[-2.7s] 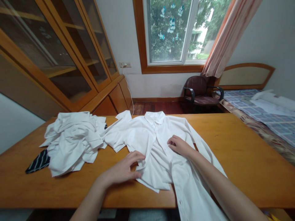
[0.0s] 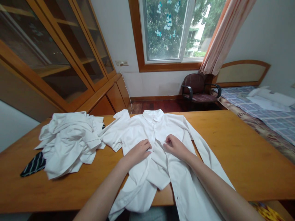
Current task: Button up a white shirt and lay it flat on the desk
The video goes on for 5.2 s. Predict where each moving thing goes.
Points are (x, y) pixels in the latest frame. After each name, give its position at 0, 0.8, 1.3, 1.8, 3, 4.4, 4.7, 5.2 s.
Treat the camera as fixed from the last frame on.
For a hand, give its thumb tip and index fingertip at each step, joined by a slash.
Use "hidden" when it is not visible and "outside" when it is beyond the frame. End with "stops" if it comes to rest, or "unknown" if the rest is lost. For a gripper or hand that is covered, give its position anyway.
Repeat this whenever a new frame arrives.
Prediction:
left hand: (149, 151)/(150, 151) (152, 148)/(153, 149) (155, 150)/(156, 151) (155, 149)/(155, 152) (159, 143)/(159, 144) stops
right hand: (165, 144)/(166, 143) (161, 154)/(162, 150) (166, 147)/(166, 151) (167, 138)/(166, 140) (162, 139)/(161, 141) stops

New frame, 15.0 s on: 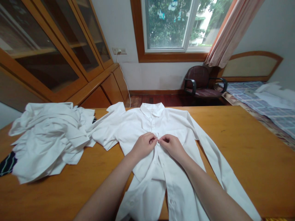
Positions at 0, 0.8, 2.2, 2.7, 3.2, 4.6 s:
white long-sleeved button shirt: (160, 155) (160, 155) (160, 155) (161, 153) (164, 147) (159, 140)
left hand: (155, 140)/(155, 143) (157, 139)/(157, 144) (155, 139)/(155, 142) (146, 132)/(147, 133) (139, 139)/(142, 136) (148, 165)/(148, 161)
right hand: (159, 140)/(160, 142) (159, 141)/(160, 143) (159, 141)/(159, 143) (170, 136)/(167, 132) (173, 132)/(172, 124) (169, 165)/(165, 153)

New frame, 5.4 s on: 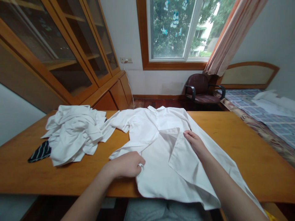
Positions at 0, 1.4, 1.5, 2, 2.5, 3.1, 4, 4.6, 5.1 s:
left hand: (137, 168)/(141, 173) (153, 152)/(154, 153) (152, 149)/(153, 150) (155, 144)/(154, 146) (154, 151)/(156, 152) (156, 151)/(157, 151) (157, 151)/(157, 152) (158, 150)/(157, 152) (157, 150)/(159, 149)
right hand: (183, 133)/(184, 137) (167, 154)/(169, 156) (165, 155)/(168, 155) (161, 159)/(161, 157) (165, 152)/(163, 152) (165, 146)/(164, 149) (163, 148)/(160, 152) (163, 147)/(164, 157) (162, 149)/(158, 151)

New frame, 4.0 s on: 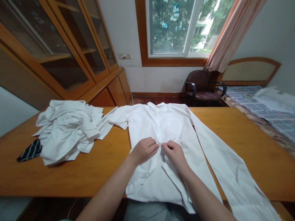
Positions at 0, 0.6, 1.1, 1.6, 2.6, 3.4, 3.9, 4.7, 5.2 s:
left hand: (158, 148)/(157, 149) (158, 148)/(157, 149) (158, 147)/(159, 146) (158, 148)/(159, 149) (156, 147)/(158, 149) (158, 146)/(156, 142) (157, 145)/(156, 143) stops
right hand: (163, 145)/(161, 149) (164, 144)/(165, 154) (162, 146)/(158, 148) stops

